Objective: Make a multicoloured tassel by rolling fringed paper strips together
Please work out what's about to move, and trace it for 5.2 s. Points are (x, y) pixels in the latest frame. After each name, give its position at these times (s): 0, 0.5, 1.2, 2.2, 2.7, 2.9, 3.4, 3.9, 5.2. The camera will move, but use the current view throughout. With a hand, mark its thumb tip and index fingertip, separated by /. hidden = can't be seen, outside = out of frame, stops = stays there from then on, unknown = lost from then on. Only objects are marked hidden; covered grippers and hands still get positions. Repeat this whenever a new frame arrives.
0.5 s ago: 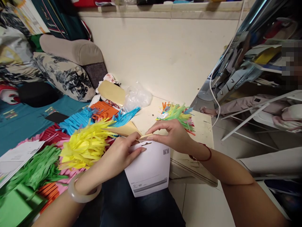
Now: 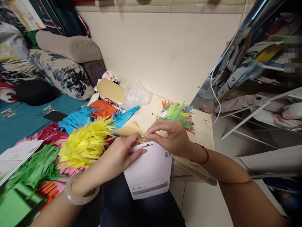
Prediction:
white printed tassel packet: (149, 170) (148, 170) (145, 168) (140, 153) (142, 158) (143, 160) (143, 161) (145, 164) (128, 151)
tan sticker backing sheet: (130, 129) (131, 129) (141, 125) (133, 118) stops
left hand: (144, 148)/(140, 146) (144, 148)/(139, 146) (140, 137)/(132, 135) (128, 132)/(128, 126) (131, 134)/(132, 129) (133, 135)/(133, 131) (131, 134)/(133, 130) (132, 135)/(132, 131) (99, 176)/(89, 170)
right hand: (146, 135)/(147, 138) (146, 135)/(145, 140) (146, 119)/(143, 122) (135, 95)/(136, 81) (133, 135)/(130, 135) (135, 136)/(131, 136) (133, 139)/(133, 135) (133, 147)/(131, 130) (171, 141)/(175, 130)

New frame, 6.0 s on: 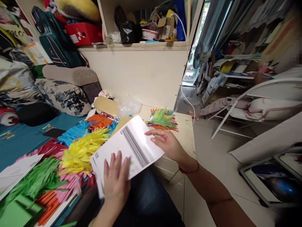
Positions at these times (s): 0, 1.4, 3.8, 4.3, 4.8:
white printed tassel packet: (126, 153) (135, 178) (122, 192) (128, 179) (137, 189)
left hand: (130, 173)/(128, 159) (130, 166)/(132, 151) (157, 184)/(156, 182) (150, 182)/(149, 179) (130, 203)/(129, 190)
right hand: (152, 138)/(146, 133) (160, 119)/(154, 118) unknown

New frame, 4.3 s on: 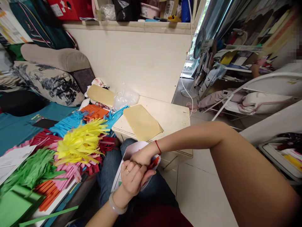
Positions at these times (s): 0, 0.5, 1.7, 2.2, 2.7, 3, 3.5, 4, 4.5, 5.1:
white printed tassel packet: (128, 168) (136, 176) (130, 169) (139, 179) (134, 179) (130, 177) (128, 142) (139, 169) (144, 179) (145, 184)
left hand: (149, 170)/(148, 167) (130, 187)/(128, 177) (129, 174)/(126, 167) (137, 182)/(131, 175) (133, 180)/(129, 174) (128, 178)/(125, 173) (119, 148)/(102, 134) (113, 152)/(113, 147) (122, 154)/(122, 149) (125, 149)/(131, 147)

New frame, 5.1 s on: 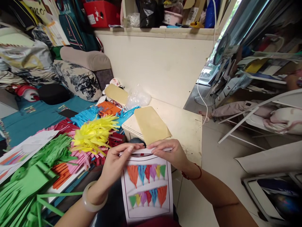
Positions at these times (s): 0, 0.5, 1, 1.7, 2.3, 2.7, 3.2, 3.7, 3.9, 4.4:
white printed tassel packet: (147, 186) (147, 186) (150, 189) (153, 189) (152, 185) (153, 186) (151, 180) (149, 177) (150, 180) (149, 181)
tan sticker backing sheet: (152, 125) (152, 125) (152, 125) (152, 125) (152, 125) (152, 125) (152, 123) (159, 138) (162, 138) (157, 142)
left hand: (132, 147)/(138, 146) (134, 148)/(135, 141) (137, 150)/(135, 154) (140, 149)/(136, 155) (159, 159)/(165, 156) (155, 156)/(155, 149) (151, 152)/(152, 147) (145, 148)/(144, 132) (145, 148)/(144, 132) (143, 146)/(146, 134)
right hand: (152, 153)/(150, 152) (154, 151)/(149, 144) (160, 153)/(153, 150) (165, 157)/(157, 153) (171, 149)/(156, 149) (166, 165)/(161, 153) (149, 147)/(146, 139) (187, 158)/(184, 164) (191, 164)/(193, 172) (181, 171)/(178, 180)

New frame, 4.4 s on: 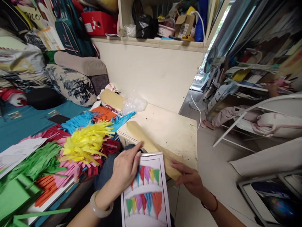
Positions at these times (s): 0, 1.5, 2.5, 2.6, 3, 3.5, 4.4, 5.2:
white printed tassel packet: (144, 191) (145, 188) (143, 187) (143, 187) (142, 197) (144, 199) (142, 191) (139, 179)
tan sticker backing sheet: (153, 148) (162, 160) (158, 162) (159, 163) (158, 165) (157, 169) (157, 161) (152, 144)
left hand: (139, 153)/(142, 140) (142, 157)/(142, 150) (143, 156)/(144, 148) (143, 157)/(145, 149) (141, 161)/(145, 149) (138, 160)/(144, 156) (139, 152)/(143, 150) (134, 136)/(135, 131)
right hand: (177, 178)/(175, 188) (151, 145)/(147, 142) (150, 151)/(148, 150) (150, 153)/(147, 149) (149, 156)/(149, 153) (150, 156)/(149, 152) (149, 149)/(148, 148) (149, 125)/(149, 103)

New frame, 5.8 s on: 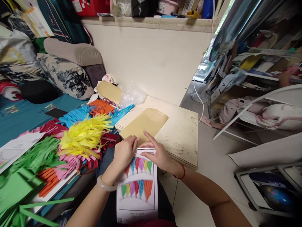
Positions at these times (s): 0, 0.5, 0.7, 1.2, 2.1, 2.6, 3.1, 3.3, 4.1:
white printed tassel packet: (137, 184) (138, 189) (137, 191) (137, 190) (137, 190) (137, 194) (139, 197) (138, 197) (142, 173)
left hand: (137, 140)/(135, 145) (133, 157)/(138, 152) (134, 156)/(139, 152) (134, 155)/(140, 150) (131, 156)/(139, 152) (130, 160)/(139, 153) (132, 162)/(138, 147) (129, 163)/(137, 150) (125, 132)/(124, 123)
right hand: (141, 156)/(143, 132) (146, 154)/(144, 145) (140, 154)/(138, 154) (139, 150)/(138, 150) (137, 153)/(138, 137) (140, 157)/(137, 158) (138, 161)/(137, 159) (139, 164)/(137, 156) (151, 174)/(149, 167)

